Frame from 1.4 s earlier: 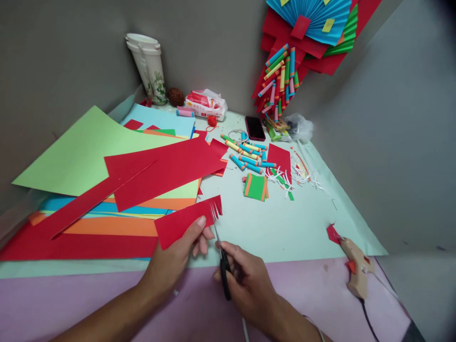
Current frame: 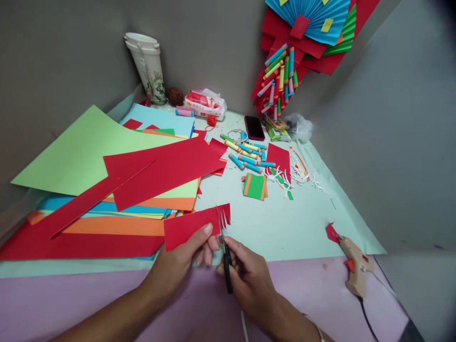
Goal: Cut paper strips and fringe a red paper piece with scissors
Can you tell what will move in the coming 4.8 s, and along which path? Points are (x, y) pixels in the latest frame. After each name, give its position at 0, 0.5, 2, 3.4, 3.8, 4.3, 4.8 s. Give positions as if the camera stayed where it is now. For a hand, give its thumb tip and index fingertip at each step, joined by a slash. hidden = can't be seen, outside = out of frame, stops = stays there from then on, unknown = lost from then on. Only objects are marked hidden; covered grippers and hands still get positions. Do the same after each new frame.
fringed red paper piece: (197, 225) (196, 225) (187, 219) (189, 220) stops
left hand: (210, 223)/(215, 250) (212, 224)/(212, 251) (204, 213)/(210, 234) (206, 216)/(211, 237) (205, 215)/(210, 236) (206, 214)/(211, 238) (207, 216)/(212, 241)
right hand: (224, 266)/(217, 242) (225, 265)/(219, 238) (219, 276)/(213, 247) (220, 276)/(214, 246) (219, 275)/(214, 246) (223, 273)/(215, 245) (221, 271)/(215, 244)

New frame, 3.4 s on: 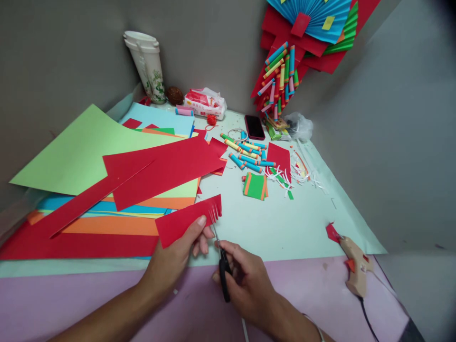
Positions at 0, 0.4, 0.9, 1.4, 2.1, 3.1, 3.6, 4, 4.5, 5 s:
fringed red paper piece: (189, 219) (189, 219) (189, 219) (191, 221) (194, 223) (198, 223) (193, 221) (179, 213) (187, 220) (188, 221)
left hand: (205, 215)/(211, 237) (204, 215)/(210, 236) (206, 214)/(210, 238) (207, 216)/(212, 241) (210, 218)/(214, 245) (211, 223)/(209, 253) (207, 219)/(211, 249) (197, 212)/(204, 233) (204, 215)/(209, 239) (204, 215)/(209, 239)
right hand: (219, 276)/(214, 246) (219, 275)/(214, 246) (223, 273)/(215, 244) (221, 271)/(215, 243) (222, 269)/(217, 242) (224, 266)/(218, 239) (218, 271)/(213, 245) (216, 279)/(209, 250) (219, 276)/(212, 247) (219, 278)/(212, 249)

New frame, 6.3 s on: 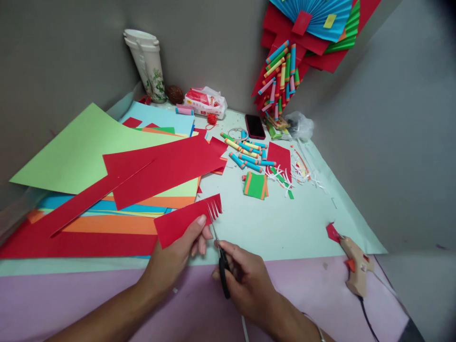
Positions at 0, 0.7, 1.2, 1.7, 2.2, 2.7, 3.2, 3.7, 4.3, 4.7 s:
fringed red paper piece: (188, 219) (193, 222) (199, 226) (198, 223) (194, 222) (184, 217) (187, 221) stops
left hand: (205, 214)/(209, 240) (209, 218)/(212, 246) (212, 224)/(216, 252) (212, 224)/(209, 255) (209, 220)/(212, 249) (202, 212)/(207, 237) (204, 216)/(210, 240) stops
right hand: (221, 272)/(213, 244) (223, 268)/(215, 243) (225, 267)/(214, 247) (224, 266)/(217, 240) (216, 272)/(212, 248) (216, 279)/(210, 251) (218, 276)/(212, 248) (216, 277)/(211, 249) (219, 275)/(213, 246) (220, 275)/(213, 246)

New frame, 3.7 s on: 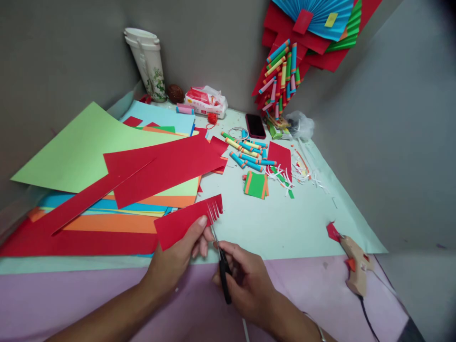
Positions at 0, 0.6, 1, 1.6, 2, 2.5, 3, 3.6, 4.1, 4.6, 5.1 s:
fringed red paper piece: (188, 220) (189, 219) (189, 219) (193, 222) (198, 225) (197, 224) (197, 222) (165, 202) (175, 207) (184, 211) (176, 206)
black-handled scissors: (222, 254) (222, 252) (222, 251) (223, 249) (225, 251) (225, 249) (225, 248) (271, 284) (236, 244) (227, 238) (296, 214)
left hand: (205, 214)/(211, 239) (206, 214)/(211, 239) (206, 215)/(211, 242) (208, 216)/(213, 246) (213, 222)/(215, 250) (211, 222)/(214, 252) (211, 221)/(212, 254) (184, 199)/(187, 221) unknown
right hand: (217, 276)/(212, 248) (220, 274)/(214, 245) (221, 274)/(214, 245) (222, 271)/(215, 243) (222, 269)/(214, 246) (224, 266)/(215, 243) (223, 268)/(216, 240) (298, 311)/(287, 283) (228, 255)/(226, 227) (219, 259)/(221, 226) (295, 219)/(282, 208)

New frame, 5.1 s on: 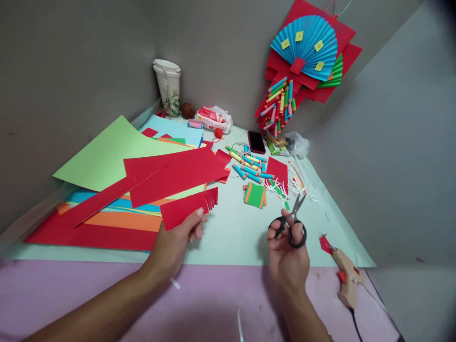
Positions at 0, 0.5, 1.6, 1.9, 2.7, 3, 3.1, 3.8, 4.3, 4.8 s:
fringed red paper piece: (188, 207) (190, 209) (197, 216) (198, 217) (198, 217) (198, 216) (198, 217) (197, 216) (183, 211) (189, 208)
black-handled scissors: (291, 220) (221, 253) (222, 255) (222, 254) (222, 254) (222, 255) (222, 254) (221, 255) (221, 252) (231, 239)
left hand: (203, 209)/(204, 222) (204, 210)/(206, 227) (210, 216)/(214, 231) (211, 217)/(214, 232) (211, 218)/(214, 232) (211, 218)/(215, 233) (211, 218)/(214, 235) (212, 218)/(215, 234) (198, 209)/(204, 228) (201, 211)/(198, 230)
right hand: (289, 224)/(278, 215) (215, 272)/(213, 247) (216, 272)/(213, 245) (215, 271)/(214, 245) (216, 271)/(214, 245) (215, 271)/(214, 245) (215, 271)/(214, 245) (216, 272)/(212, 246) (218, 272)/(216, 244) (227, 257)/(230, 227)

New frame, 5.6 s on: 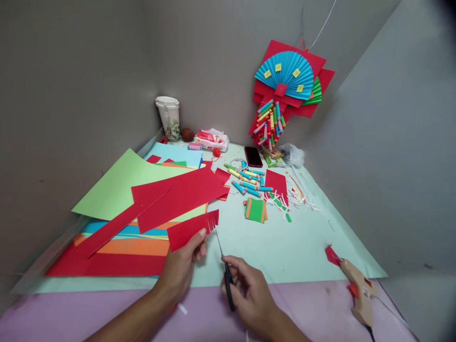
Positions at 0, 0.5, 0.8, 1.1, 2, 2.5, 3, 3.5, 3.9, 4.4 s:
fringed red paper piece: (192, 228) (193, 229) (196, 233) (204, 232) (206, 232) (207, 232) (207, 232) (207, 231) (207, 231) (210, 235)
left hand: (206, 227)/(203, 251) (208, 230)/(210, 242) (211, 233)/(213, 244) (220, 233)/(220, 244) (220, 234)/(222, 244) (221, 233)/(223, 244) (221, 233)/(223, 244) (222, 233)/(222, 243) (220, 232)/(222, 244) (223, 237)/(225, 250)
right hand: (225, 288)/(219, 262) (225, 291)/(217, 263) (226, 291)/(219, 264) (227, 288)/(222, 262) (226, 288)/(223, 259) (227, 286)/(224, 258) (230, 284)/(225, 257) (230, 284)/(224, 258) stops

